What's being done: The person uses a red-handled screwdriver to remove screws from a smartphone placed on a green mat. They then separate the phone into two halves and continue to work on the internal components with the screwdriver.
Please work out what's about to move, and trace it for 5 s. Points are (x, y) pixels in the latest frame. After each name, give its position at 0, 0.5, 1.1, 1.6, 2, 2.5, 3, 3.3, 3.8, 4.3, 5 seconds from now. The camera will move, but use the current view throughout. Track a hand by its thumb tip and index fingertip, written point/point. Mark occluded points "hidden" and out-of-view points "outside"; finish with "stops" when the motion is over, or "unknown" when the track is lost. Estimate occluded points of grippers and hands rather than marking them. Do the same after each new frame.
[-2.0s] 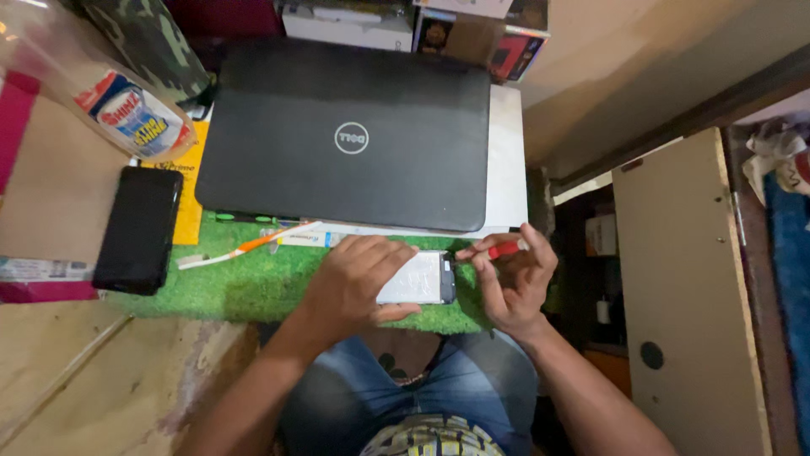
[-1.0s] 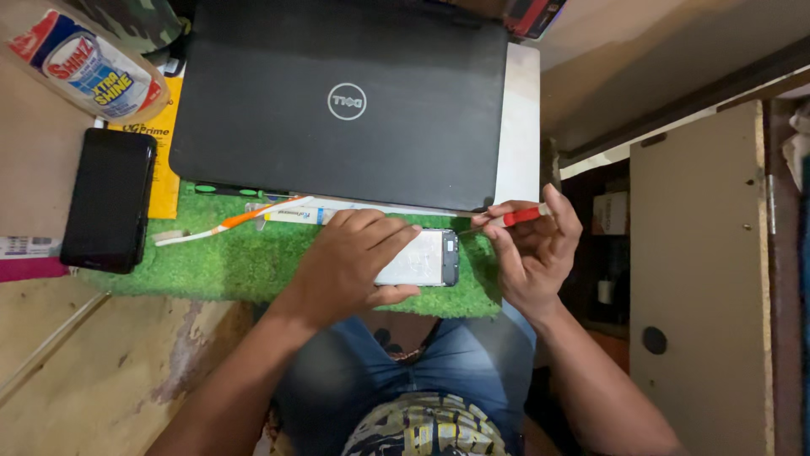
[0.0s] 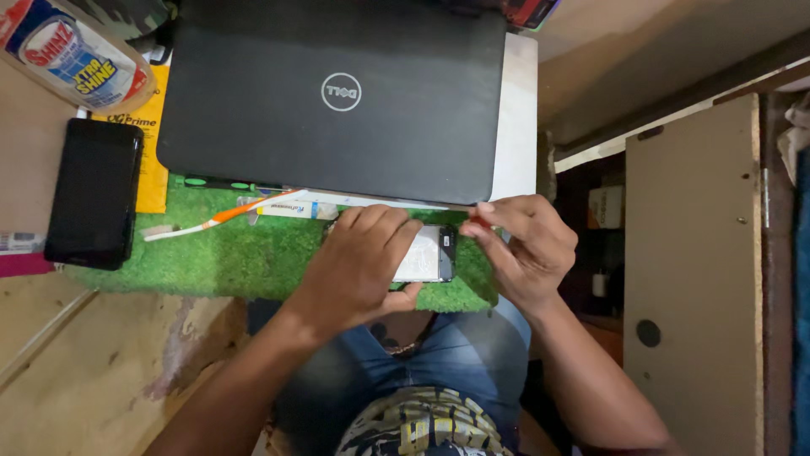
red-handled screwdriver: (478, 220) (473, 207) (475, 207) (464, 230) (465, 224) (468, 217) (466, 212) (471, 209) (508, 193) (517, 189) (523, 186)
left hand: (418, 290)/(416, 223) (438, 262)/(432, 217) (437, 257)/(427, 223) (439, 297)/(421, 229) (439, 297)/(422, 225) (439, 297)/(423, 224) (430, 245)/(429, 225) (434, 236)/(434, 228) (445, 234)/(445, 229) (449, 234)/(439, 233) (422, 189)/(419, 176)
right hand: (466, 225)/(482, 204) (462, 212)/(472, 178) (490, 211)/(475, 183) (467, 249)/(459, 224) (473, 236)/(464, 208) (459, 220)/(462, 189) (471, 215)/(467, 186) (475, 212)/(473, 180) (520, 191)/(529, 160) (529, 187)/(540, 154) (536, 181)/(548, 148)

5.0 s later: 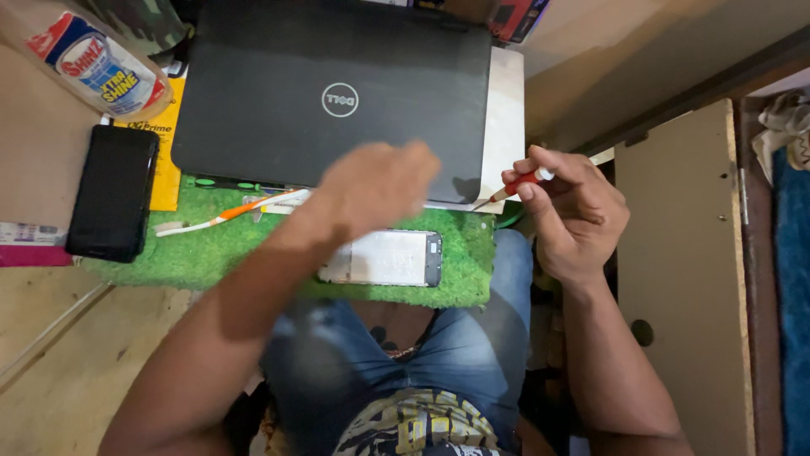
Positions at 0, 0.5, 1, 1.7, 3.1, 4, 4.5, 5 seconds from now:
red-handled screwdriver: (513, 187) (509, 189) (463, 213) (443, 234) (442, 227) (447, 228) stops
left hand: (419, 194)/(417, 182) (390, 165)/(386, 156) (416, 302)/(419, 231) (421, 296)/(419, 226) (427, 284)/(422, 237) (427, 286)/(423, 260) (423, 248)/(416, 238) (426, 248)/(420, 234)
right hand: (525, 183)/(535, 150) (518, 186)/(526, 155) (467, 213)/(468, 181) (454, 238)/(435, 214) (443, 249)/(434, 207) (437, 232)/(433, 199) (447, 227)/(438, 201) (457, 232)/(437, 209)

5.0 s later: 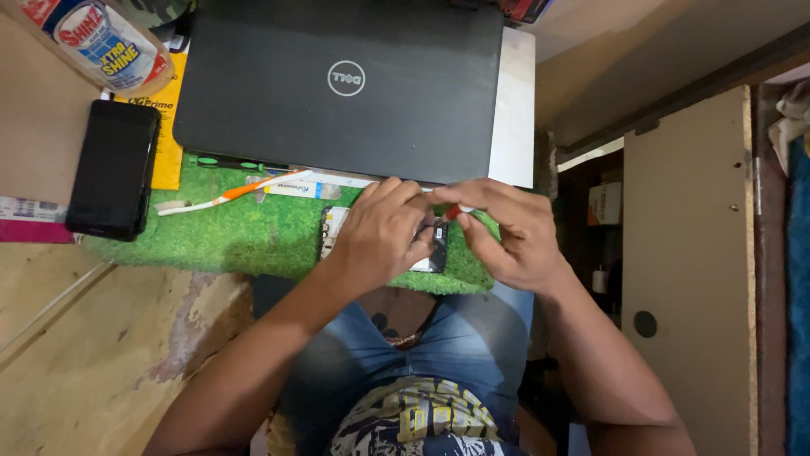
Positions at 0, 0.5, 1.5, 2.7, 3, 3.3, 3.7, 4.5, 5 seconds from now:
red-handled screwdriver: (453, 212) (449, 216) (486, 194) (502, 195) (504, 194) (487, 208) (472, 210) (452, 230) (463, 218)
left hand: (429, 234)/(424, 219) (429, 235)/(424, 214) (428, 225)/(421, 218) (394, 153)/(396, 144) (388, 157)/(392, 122) (410, 239)/(401, 204) (414, 281)/(423, 217) (420, 277)/(426, 213) (421, 276)/(425, 212)
right hand: (462, 218)/(442, 193) (447, 220)/(437, 196) (482, 192)/(482, 167) (504, 192)/(506, 168) (507, 192)/(510, 168) (486, 211)/(488, 179) (470, 211)/(472, 181) (463, 249)/(437, 222) (477, 219)/(461, 199)

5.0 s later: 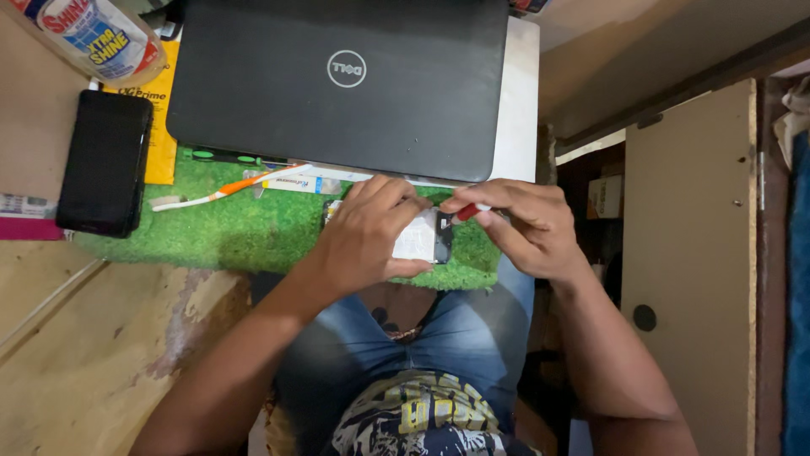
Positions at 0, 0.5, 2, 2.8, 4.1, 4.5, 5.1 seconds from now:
red-handled screwdriver: (466, 213) (461, 209) (452, 222) (457, 221) (483, 205) (476, 206) (473, 211)
left hand: (422, 271)/(426, 206) (422, 270)/(427, 206) (438, 242)/(445, 213) (437, 236)/(441, 214) (430, 223)/(428, 207) (423, 250)/(425, 216) (421, 274)/(427, 218)
right hand: (480, 214)/(464, 194) (475, 223)/(456, 198) (457, 228)/(447, 203) (456, 226)/(454, 201) (490, 205)/(484, 183) (484, 205)/(477, 180) (478, 208)/(478, 180)

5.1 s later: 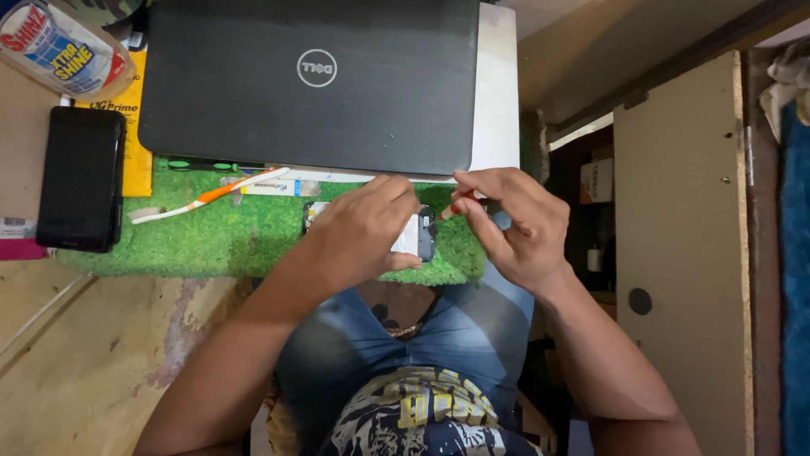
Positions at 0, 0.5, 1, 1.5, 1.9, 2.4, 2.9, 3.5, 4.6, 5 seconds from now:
red-handled screwdriver: (458, 204) (457, 203) (443, 221) (441, 223) (442, 226) (464, 207) (460, 204) (451, 222) stops
left hand: (412, 270)/(414, 214) (412, 270)/(414, 214) (414, 261)/(408, 218) (417, 241)/(424, 214) (409, 260)/(411, 211) stops
right hand: (464, 200)/(460, 173) (462, 201)/(458, 173) (466, 235)/(437, 206) (454, 238)/(439, 210) (436, 244)/(436, 209) (468, 209)/(463, 180) (464, 206)/(460, 179) (449, 225)/(444, 199) (441, 244)/(432, 207) (435, 237)/(435, 198)

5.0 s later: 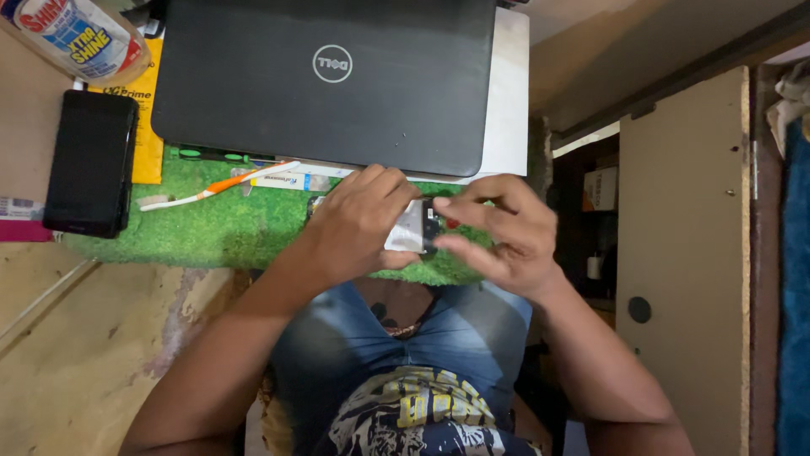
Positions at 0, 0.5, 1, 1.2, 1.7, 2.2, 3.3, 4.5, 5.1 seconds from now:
red-handled screwdriver: (452, 223) (461, 219) (463, 218) (465, 223) (462, 216) (468, 207) (467, 224) (458, 247) (456, 245)
right hand: (440, 237)/(442, 199) (462, 225)/(459, 197) (474, 224)/(458, 202) (451, 227)/(454, 192) (467, 220)/(459, 191) (473, 211)/(472, 182) (465, 229)/(470, 201) (478, 257)/(453, 239) (454, 251)/(448, 228)

